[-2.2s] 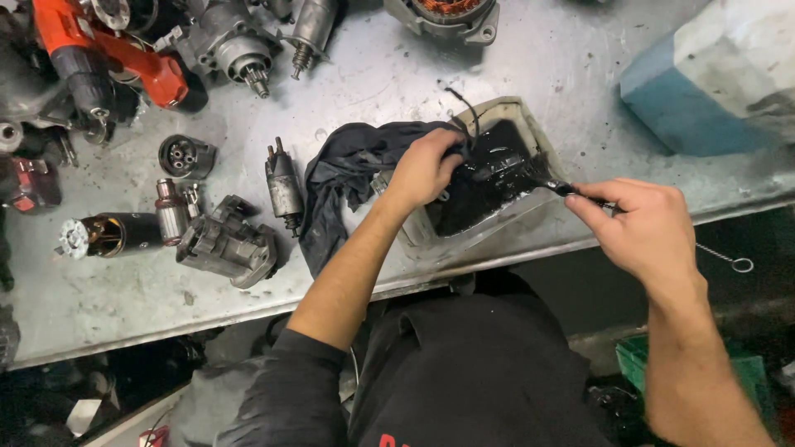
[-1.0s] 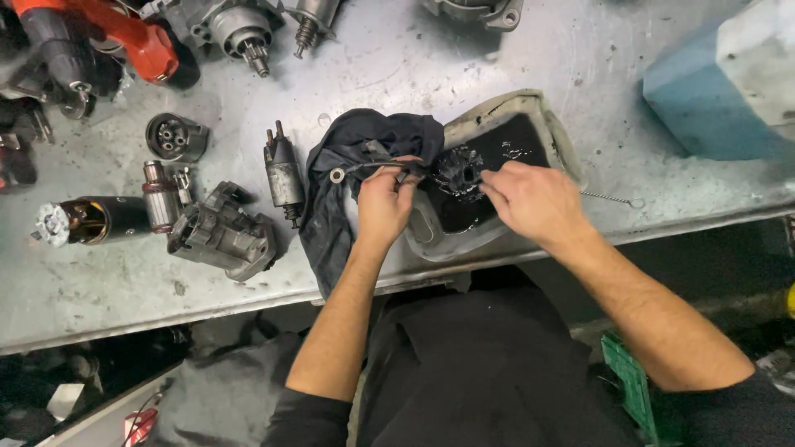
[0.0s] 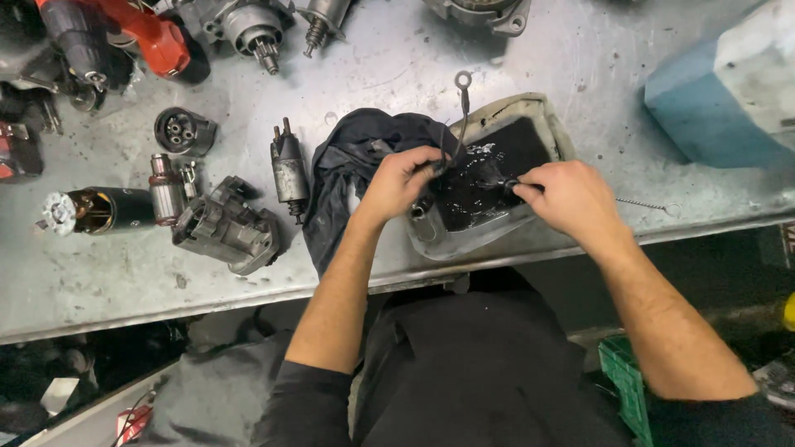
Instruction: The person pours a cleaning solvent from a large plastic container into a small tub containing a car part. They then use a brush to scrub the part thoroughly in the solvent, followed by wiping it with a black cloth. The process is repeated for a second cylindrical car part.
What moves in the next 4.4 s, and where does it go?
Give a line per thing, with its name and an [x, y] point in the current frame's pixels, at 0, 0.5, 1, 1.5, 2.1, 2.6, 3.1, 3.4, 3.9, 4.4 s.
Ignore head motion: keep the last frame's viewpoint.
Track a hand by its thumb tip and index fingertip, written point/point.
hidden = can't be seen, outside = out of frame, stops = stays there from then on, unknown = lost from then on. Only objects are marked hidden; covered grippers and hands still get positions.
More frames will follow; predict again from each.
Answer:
black car part with cable: [445, 178] [414, 168] [421, 174] [419, 173] [425, 179] [446, 173] [454, 171] [449, 184] [453, 172] [453, 167]
brush with twisted wire handle: [571, 195] [557, 178] [564, 184] [568, 185] [567, 188] [575, 206] [575, 169] [568, 191] [541, 186] [542, 185]
black cloth: [350, 161] [350, 161] [326, 156] [326, 142] [323, 159] [329, 175] [328, 174] [328, 171] [326, 168] [322, 170]
left hand: [434, 169]/[441, 158] [395, 156]/[395, 148] [267, 132]/[266, 122] [379, 162]/[392, 146] [385, 165]/[389, 162] [425, 176]/[422, 164] [418, 179]/[413, 173] stops
right hand: [516, 191]/[522, 184] [497, 183]/[507, 182] [504, 186]/[510, 180] [506, 186]/[513, 178] [508, 193]/[523, 192] [512, 205]/[521, 202] [501, 180]/[511, 182] [504, 199]/[512, 198] [491, 196]/[495, 196] [491, 195]/[499, 199]

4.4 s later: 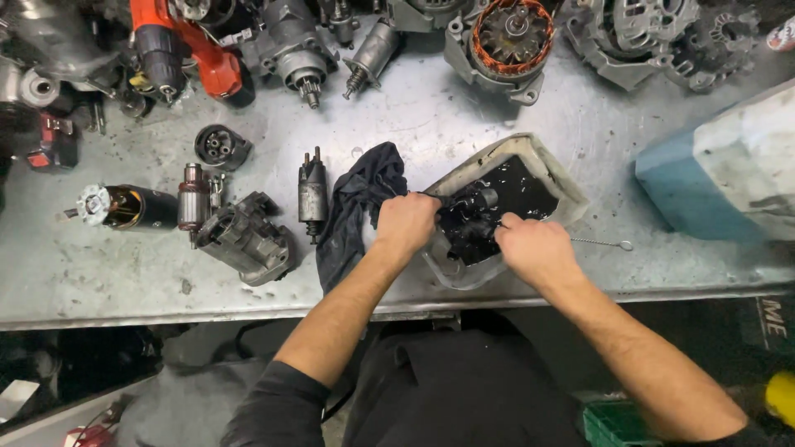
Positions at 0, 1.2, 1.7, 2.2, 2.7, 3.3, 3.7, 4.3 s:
black car part with cable: [467, 214] [463, 211] [471, 213] [473, 216] [473, 211] [471, 192] [470, 197] [474, 205]
brush with twisted wire handle: [549, 236] [578, 215] [570, 216] [571, 222] [569, 233] [578, 207] [573, 206] [552, 216]
left hand: [434, 218]/[430, 215] [425, 217]/[427, 221] [429, 224]/[429, 228] [429, 225]/[432, 223] [439, 224]/[432, 220] [439, 196]/[435, 191] [438, 202]/[434, 197] [443, 218]/[438, 212]
right hand: [503, 240]/[510, 244] [541, 221]/[542, 225] [526, 211]/[527, 214] [515, 213]/[517, 212] [523, 223]/[525, 224] [537, 206]/[536, 207] [520, 205]/[521, 204] [513, 211]/[514, 212]

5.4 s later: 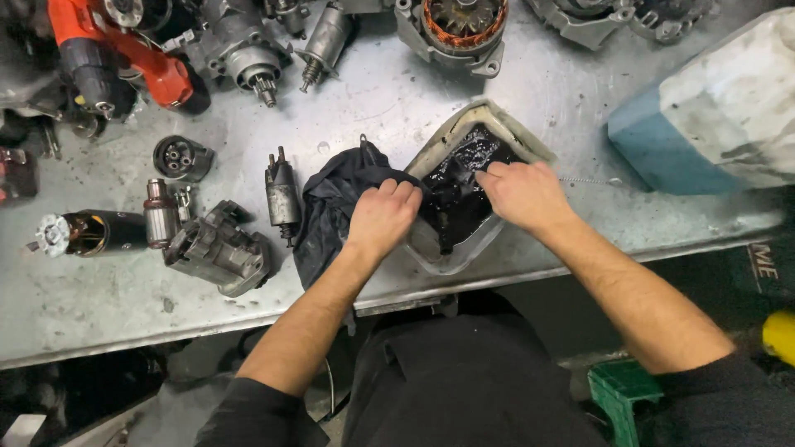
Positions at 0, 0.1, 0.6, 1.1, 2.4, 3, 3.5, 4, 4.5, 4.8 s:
black car part with cable: [447, 199] [447, 200] [448, 199] [447, 204] [425, 178] [430, 176] [434, 177] [439, 177] [442, 216] [446, 214]
brush with twisted wire handle: [534, 180] [540, 170] [551, 179] [554, 199] [560, 199] [532, 195] [541, 196] [538, 188] [582, 193] [556, 187]
black cloth: [333, 199] [330, 202] [332, 203] [333, 202] [336, 197] [342, 194] [332, 200] [333, 208] [334, 222] [333, 221]
left hand: [406, 209]/[409, 203] [406, 210]/[407, 205] [407, 209]/[407, 206] [404, 202]/[402, 201] [407, 189]/[399, 209] [413, 191]/[407, 213] [416, 197]/[407, 216] [426, 199]/[410, 208] [415, 216]/[414, 212] [413, 217]/[414, 209]
right hand: [491, 184]/[486, 179] [491, 183]/[490, 181] [488, 189]/[487, 186] [505, 204]/[501, 197] [495, 194]/[498, 187] [489, 203]/[491, 204] [485, 199]/[486, 199] [492, 193]/[495, 194] [525, 189]/[527, 183] [496, 190]/[498, 183]

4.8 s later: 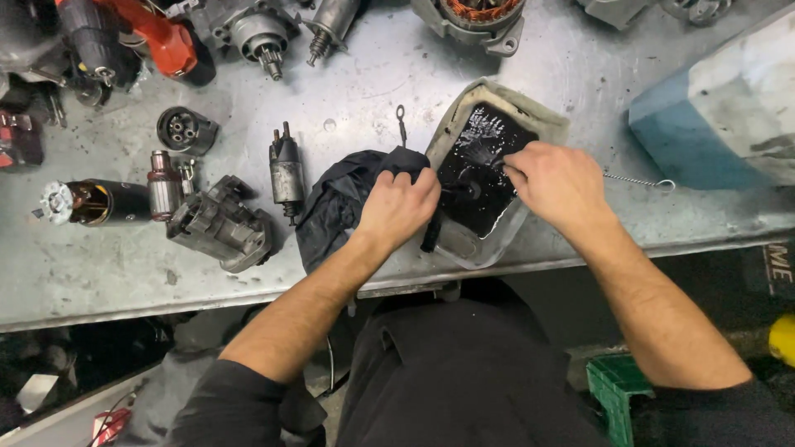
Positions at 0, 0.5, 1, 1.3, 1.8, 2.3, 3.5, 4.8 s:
black car part with cable: [455, 196] [454, 193] [456, 185] [463, 181] [463, 187] [462, 183] [453, 161] [449, 166]
brush with twisted wire handle: [574, 171] [571, 178] [566, 159] [567, 176] [570, 190] [566, 180] [586, 175] [592, 170]
left hand: [421, 197]/[422, 190] [421, 196]/[425, 188] [418, 192]/[421, 184] [415, 191]/[416, 188] [413, 186]/[414, 186] [413, 186]/[413, 185] [425, 180]/[421, 199] [430, 187]/[420, 201]
right hand: [509, 172]/[511, 165] [521, 191]/[512, 188] [518, 181]/[521, 185] [512, 183]/[518, 183] [518, 193]/[522, 196] [519, 184]/[518, 185] [528, 174]/[530, 167] [523, 163]/[525, 155]

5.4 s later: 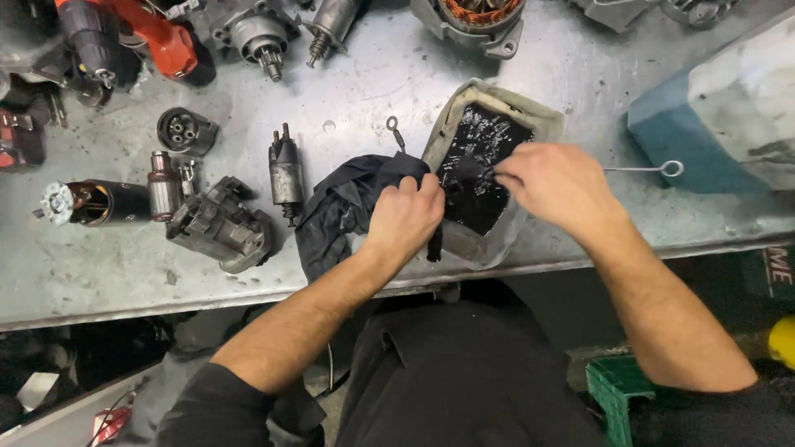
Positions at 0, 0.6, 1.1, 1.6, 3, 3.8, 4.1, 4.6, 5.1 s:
black car part with cable: [455, 199] [461, 196] [467, 185] [462, 200] [431, 181] [437, 184] stops
brush with twisted wire handle: [574, 170] [559, 163] [552, 169] [557, 198] [563, 163] [541, 192] [541, 194] [535, 191] [568, 189]
black cloth: [340, 202] [341, 201] [341, 205] [340, 200] [357, 200] [358, 196] [355, 198] stops
left hand: [427, 207]/[424, 203] [425, 210]/[425, 204] [427, 205]/[427, 197] [425, 198]/[426, 190] [414, 200]/[406, 220] [414, 203]/[407, 224] [414, 203]/[407, 225] [417, 205]/[410, 229] [422, 210]/[421, 228]
right hand: [502, 184]/[504, 177] [499, 178]/[498, 176] [510, 185]/[508, 187] [503, 201]/[507, 199] [515, 173]/[517, 175] [495, 198]/[497, 201] [493, 200]/[493, 202] [494, 200]/[496, 202] [502, 189]/[505, 189]

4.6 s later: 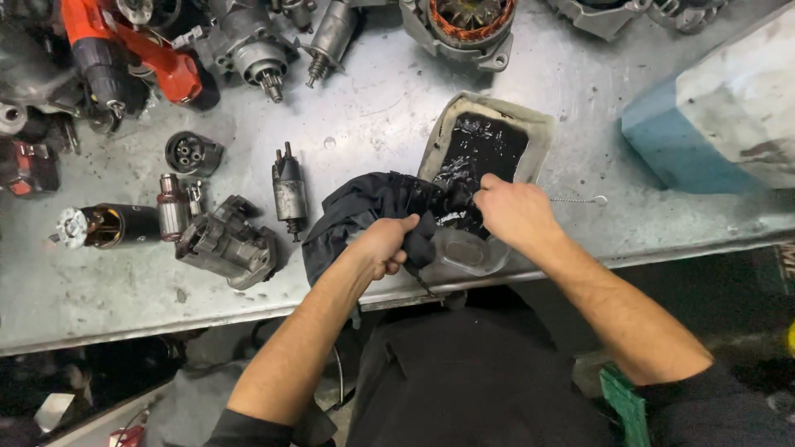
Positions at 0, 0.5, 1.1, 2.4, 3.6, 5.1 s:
black car part with cable: [430, 199] [432, 198] [456, 209] [450, 218] [453, 226] [455, 217]
brush with twisted wire handle: [528, 199] [558, 197] [539, 185] [527, 180] [564, 247] [584, 216]
small plastic tub: [481, 180] [481, 180] [481, 180] [486, 189] stops
left hand: [413, 216]/[407, 240] [418, 221]/[418, 239] [427, 220]/[417, 224] [417, 218]/[418, 212] [411, 219]/[414, 215] [421, 217]/[425, 208]
right hand: [488, 209]/[490, 211] [494, 198]/[498, 199] [497, 203]/[496, 202] [488, 202]/[483, 205] [515, 248]/[513, 246] [527, 210]/[531, 207]

